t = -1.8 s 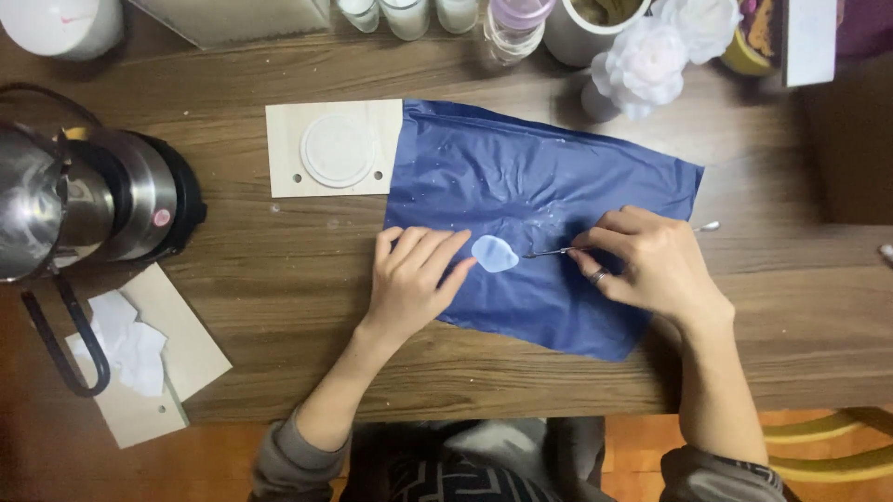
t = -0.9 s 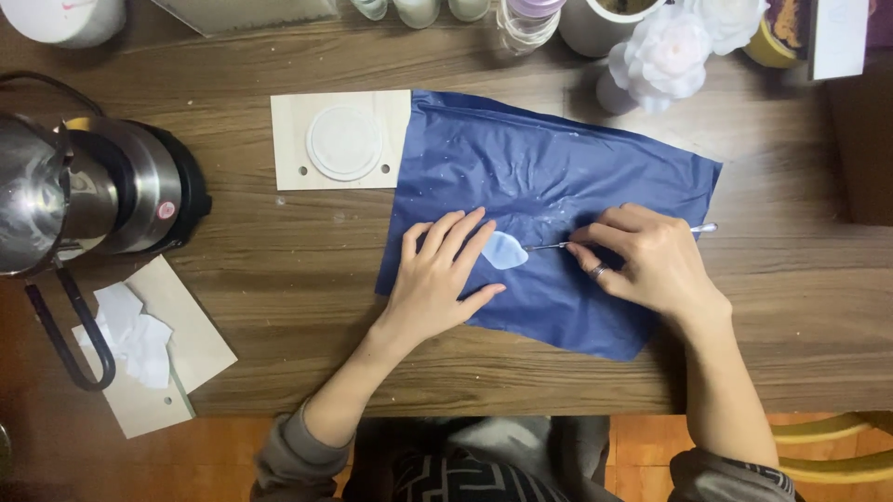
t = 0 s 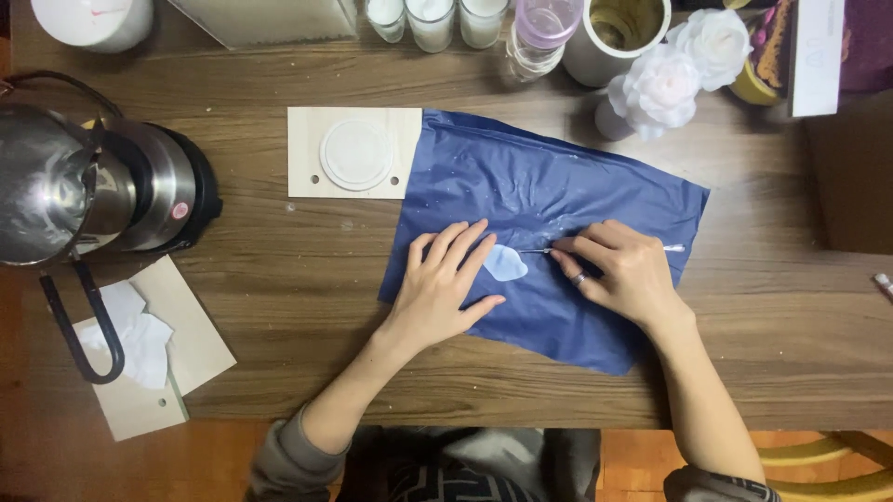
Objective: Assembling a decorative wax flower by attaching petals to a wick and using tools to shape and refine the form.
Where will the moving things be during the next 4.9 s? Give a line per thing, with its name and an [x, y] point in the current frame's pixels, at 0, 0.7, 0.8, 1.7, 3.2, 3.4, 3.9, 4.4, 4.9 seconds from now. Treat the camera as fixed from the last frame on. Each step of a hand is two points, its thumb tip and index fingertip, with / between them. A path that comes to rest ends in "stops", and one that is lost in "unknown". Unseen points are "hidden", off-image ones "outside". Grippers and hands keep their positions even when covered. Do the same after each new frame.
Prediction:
thin metal sculpting tool: [597, 250] [583, 246] [595, 246] [601, 259] [567, 306] [565, 308] [560, 317] stops
left hand: [502, 297]/[495, 239] [502, 297]/[492, 239] [502, 296]/[492, 239] [502, 297]/[492, 239] [496, 298]/[494, 237] [496, 298]/[493, 237] [493, 289]/[490, 238] [491, 288]/[491, 237] [490, 281]/[487, 239]
right hand: [557, 251]/[560, 252] [544, 250]/[549, 250] [552, 252]/[557, 250] [555, 272]/[562, 270] [541, 298]/[543, 292] [538, 299]/[546, 296] [530, 307]/[541, 304] [530, 299]/[544, 300] [543, 302]/[552, 297]

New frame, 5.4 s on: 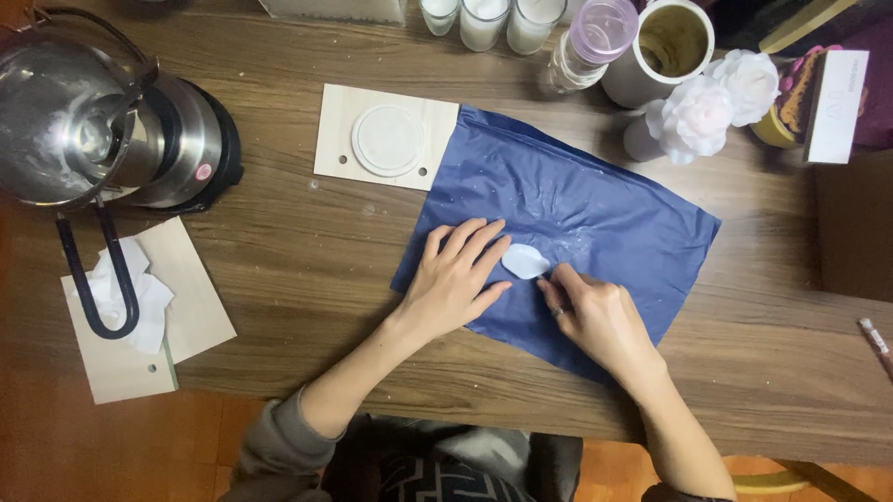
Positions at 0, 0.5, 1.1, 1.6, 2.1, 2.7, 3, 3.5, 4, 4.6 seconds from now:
white wax petal: [525, 261] [533, 262] [543, 280] [520, 272] [520, 273] [520, 272] [520, 272] [521, 269] [524, 264] [518, 269]
thin metal sculpting tool: [580, 315] [598, 306] [570, 300] [638, 265] [613, 249] stops
left hand: [507, 283]/[511, 240] [509, 282]/[512, 238] [500, 260]/[511, 236] [516, 290]/[524, 246] [492, 281]/[504, 264] [507, 279]/[503, 276] [501, 275]/[497, 270] [513, 283]/[514, 265] [524, 297]/[523, 261] [350, 236]/[364, 251]
right hand: [548, 292]/[559, 293] [569, 287]/[578, 287] [542, 297]/[548, 300] [617, 260]/[621, 261] [598, 245]/[607, 242] [546, 280]/[559, 274] [550, 275]/[561, 276] [521, 300]/[532, 246] [511, 303]/[509, 275] [553, 278]/[551, 257]

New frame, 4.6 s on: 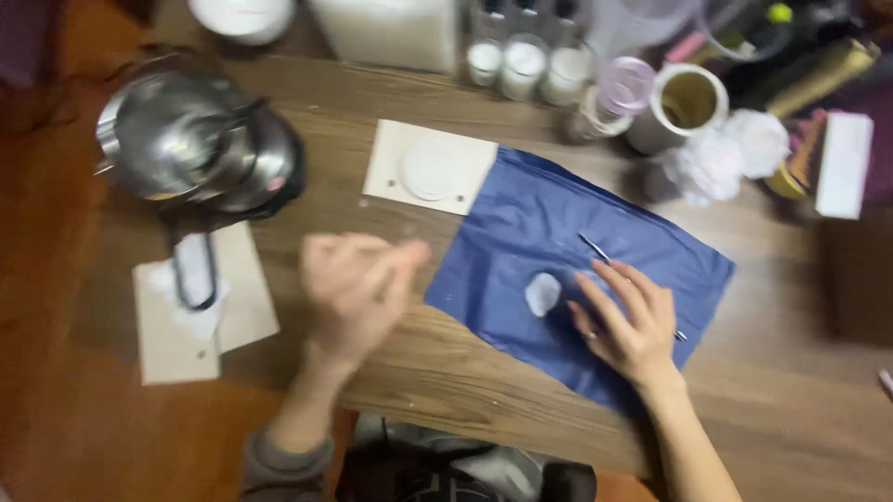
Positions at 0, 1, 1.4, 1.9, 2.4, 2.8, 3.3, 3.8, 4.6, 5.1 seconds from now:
white wax petal: [543, 293] [543, 293] [547, 297] [545, 293] [552, 275] [554, 268] stops
left hand: [405, 244]/[417, 257] [124, 132]/[148, 101] [467, 266]/[468, 257] [526, 296]/[532, 279] [521, 292]/[537, 270] [531, 295]/[546, 256] [531, 291]/[546, 254] [535, 290]/[550, 251] [533, 286]/[548, 246] [532, 282]/[545, 242]
right hand: [576, 303]/[576, 281] [569, 304]/[571, 285] [545, 330]/[558, 273] [537, 319]/[547, 270] [546, 297]/[552, 258] [546, 289]/[553, 237] [543, 291]/[550, 239] [546, 287]/[554, 245] [550, 286]/[557, 252] [546, 286]/[550, 253]

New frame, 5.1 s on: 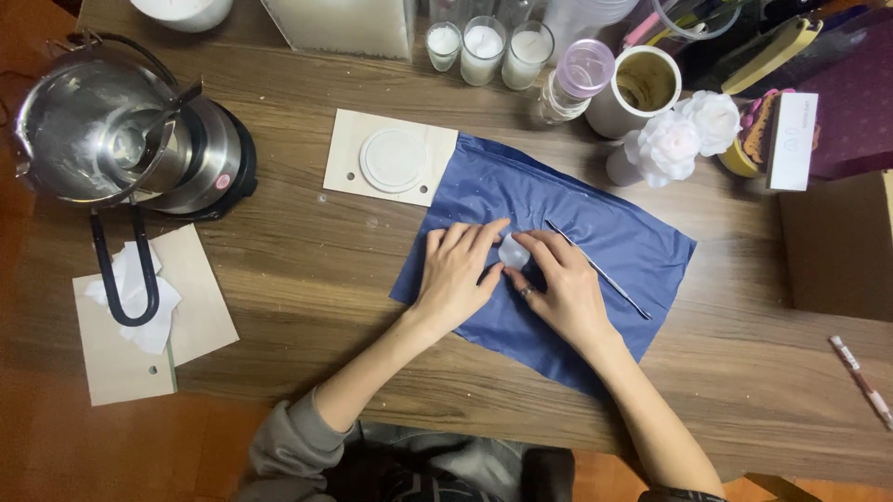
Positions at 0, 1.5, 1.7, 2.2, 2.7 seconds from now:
thin metal sculpting tool: [597, 269] [631, 262] [625, 259] [600, 255] [589, 256]
right hand: [510, 271]/[511, 238] [614, 266]/[607, 261] [621, 266]/[602, 261] [594, 257]/[577, 253] [581, 255]/[568, 254]

